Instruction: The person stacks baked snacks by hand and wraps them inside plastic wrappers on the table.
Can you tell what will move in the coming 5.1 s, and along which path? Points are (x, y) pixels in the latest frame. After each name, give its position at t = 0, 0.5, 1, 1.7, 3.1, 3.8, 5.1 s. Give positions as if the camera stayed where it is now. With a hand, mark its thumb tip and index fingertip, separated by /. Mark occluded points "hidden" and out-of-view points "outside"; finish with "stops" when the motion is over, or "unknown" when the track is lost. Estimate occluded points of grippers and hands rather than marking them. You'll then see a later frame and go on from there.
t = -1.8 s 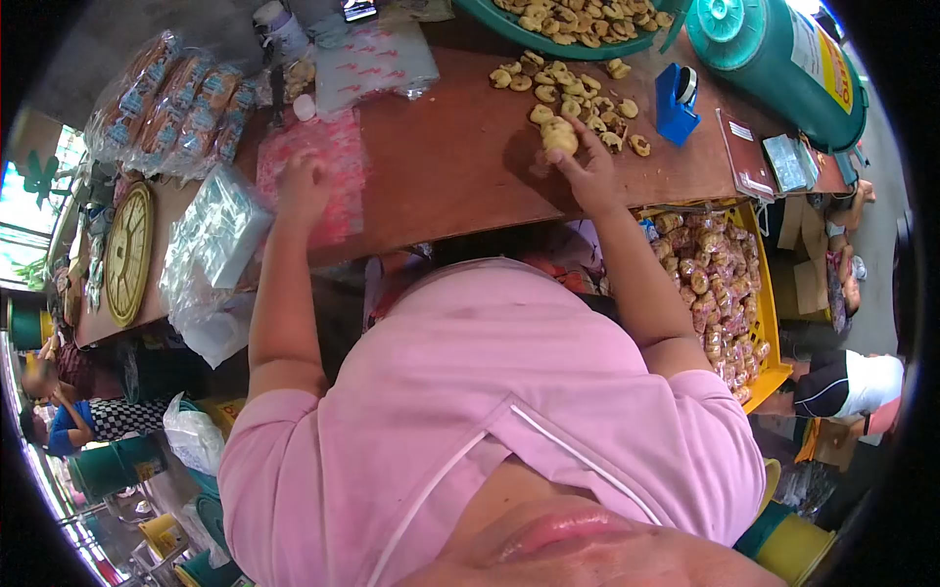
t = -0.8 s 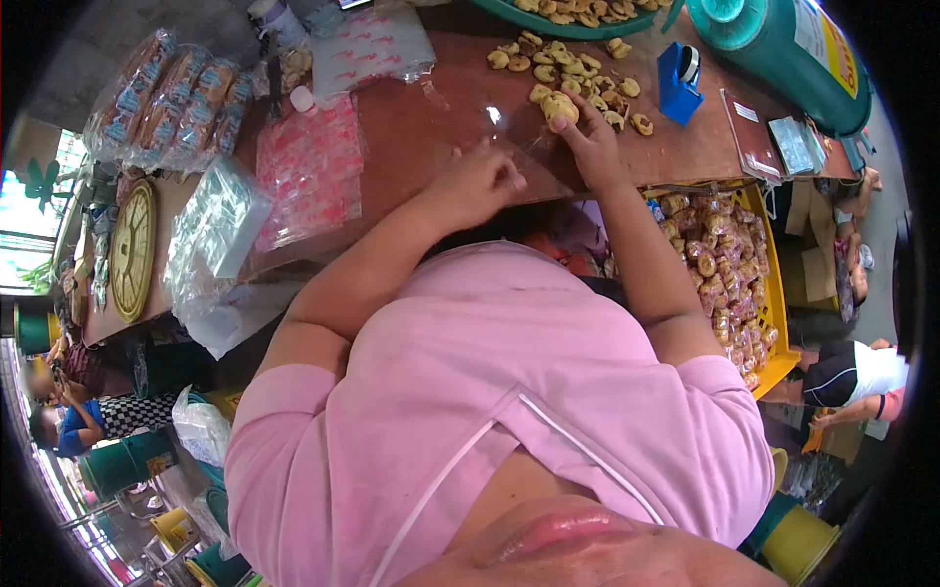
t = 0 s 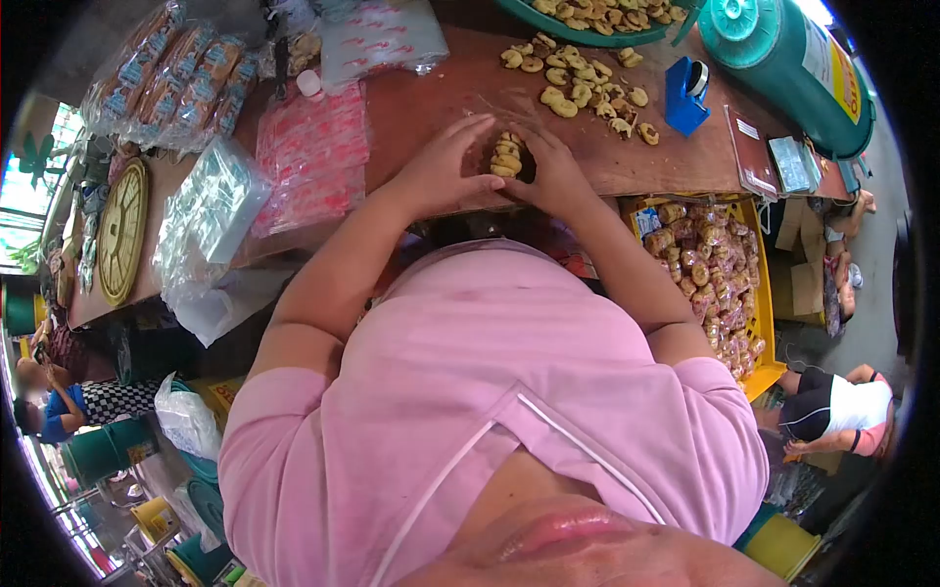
stack of baked snacks: (505, 156) (508, 153) (509, 154) (495, 154) (478, 153) (486, 152) hidden
clear plastic wrapper with red print: (499, 144) (508, 149) (505, 145) (495, 151) (478, 144) (483, 141) (474, 131)
left hand: (497, 184)/(491, 123) (504, 181)/(517, 134) (504, 184)/(519, 131) (495, 177)/(508, 117) (461, 146)/(458, 142) (465, 193)/(455, 176) (442, 124)/(436, 112)
right hand: (501, 181)/(510, 122) (571, 211)/(590, 208) (539, 138)/(538, 159) (499, 174)/(493, 150) (484, 158)/(480, 141) (483, 151)/(487, 139) (477, 164)/(475, 146)

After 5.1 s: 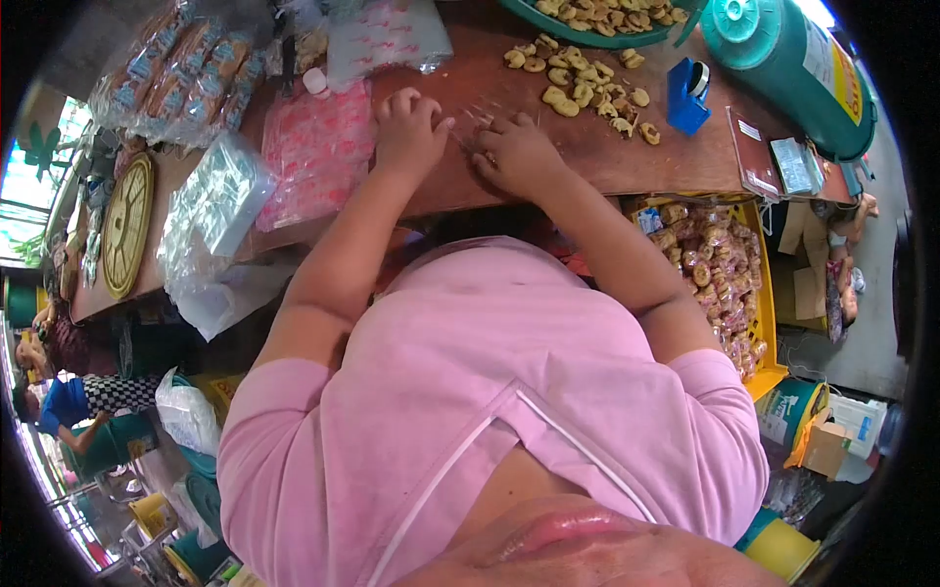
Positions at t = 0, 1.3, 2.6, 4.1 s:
clear plastic wrapper with red print: (477, 129) (513, 147) (506, 167) (504, 168)
left hand: (446, 122)/(439, 111) (516, 164)/(503, 137) (504, 175)/(501, 152) (509, 177)/(500, 156)
right hand: (479, 161)/(478, 143) (526, 180)/(526, 134) (529, 197)/(523, 185) (527, 153)/(523, 145)

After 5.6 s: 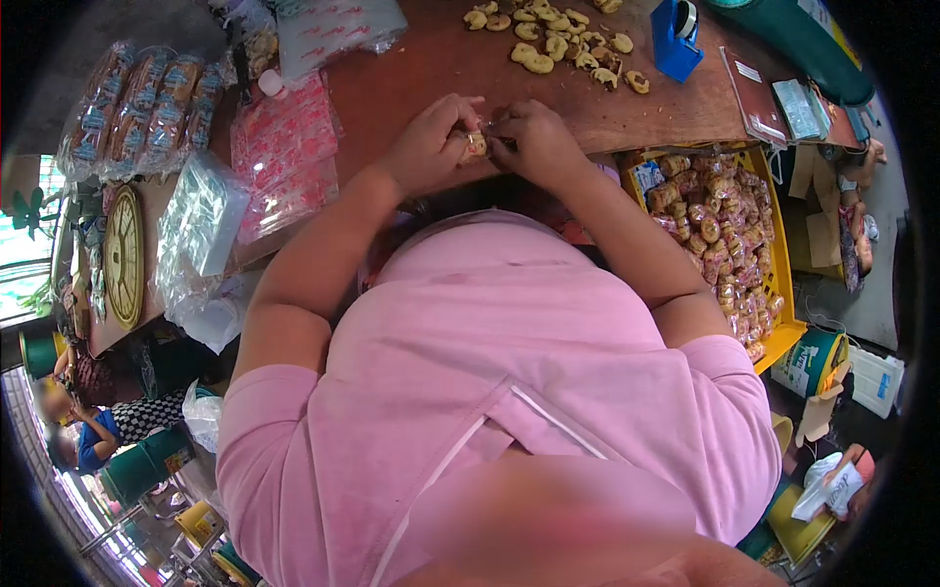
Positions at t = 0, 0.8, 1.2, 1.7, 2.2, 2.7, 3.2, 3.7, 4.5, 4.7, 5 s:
stack of baked snacks: (474, 144) (484, 135) (510, 126) (542, 115) (575, 105) (526, 87) (518, 128) (534, 136) (744, 198) hidden hidden
clear plastic wrapper with red print: (479, 142) (489, 136) (513, 126) (544, 115) (575, 105) (528, 92) (519, 131) (536, 140) (744, 198) hidden hidden
left hand: (462, 136)/(473, 127) (464, 163)/(500, 141) (534, 168)/(573, 134) (576, 166)/(570, 133) (609, 118)/(584, 104) (511, 20)/(528, 58) (470, 41)/(531, 106) (493, 67)/(552, 104) unknown
right hand: (498, 145)/(496, 133) (522, 141)/(516, 124) (693, 88)/(697, 71) (689, 25)/(682, 27) (676, 73)/(683, 77) (548, 132)/(566, 121) (536, 125)/(550, 127) (529, 181)/(566, 157) (729, 197)/(740, 174) (803, 347)/(865, 318) unknown

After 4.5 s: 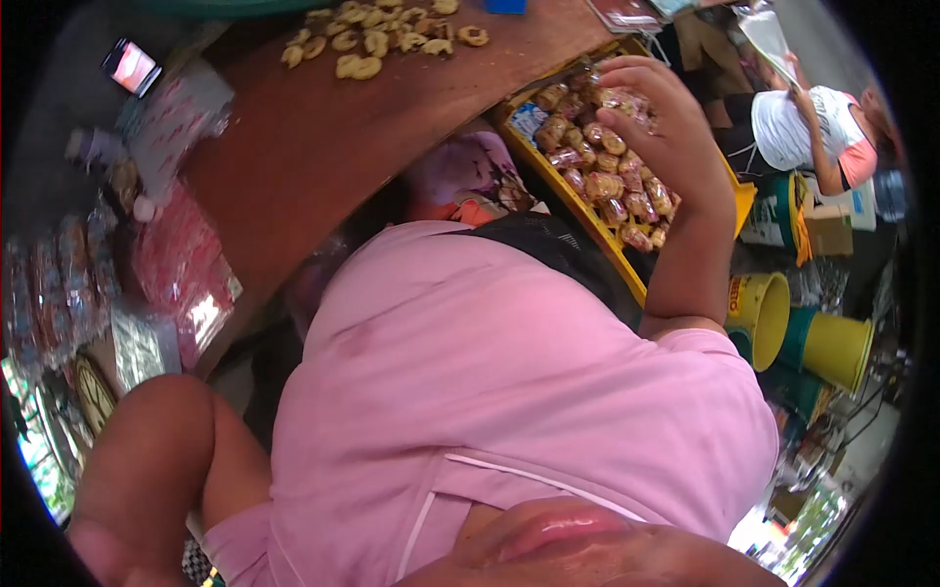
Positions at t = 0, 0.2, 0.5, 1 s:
right hand: (605, 113)/(608, 82) (743, 293)/(832, 240) unknown

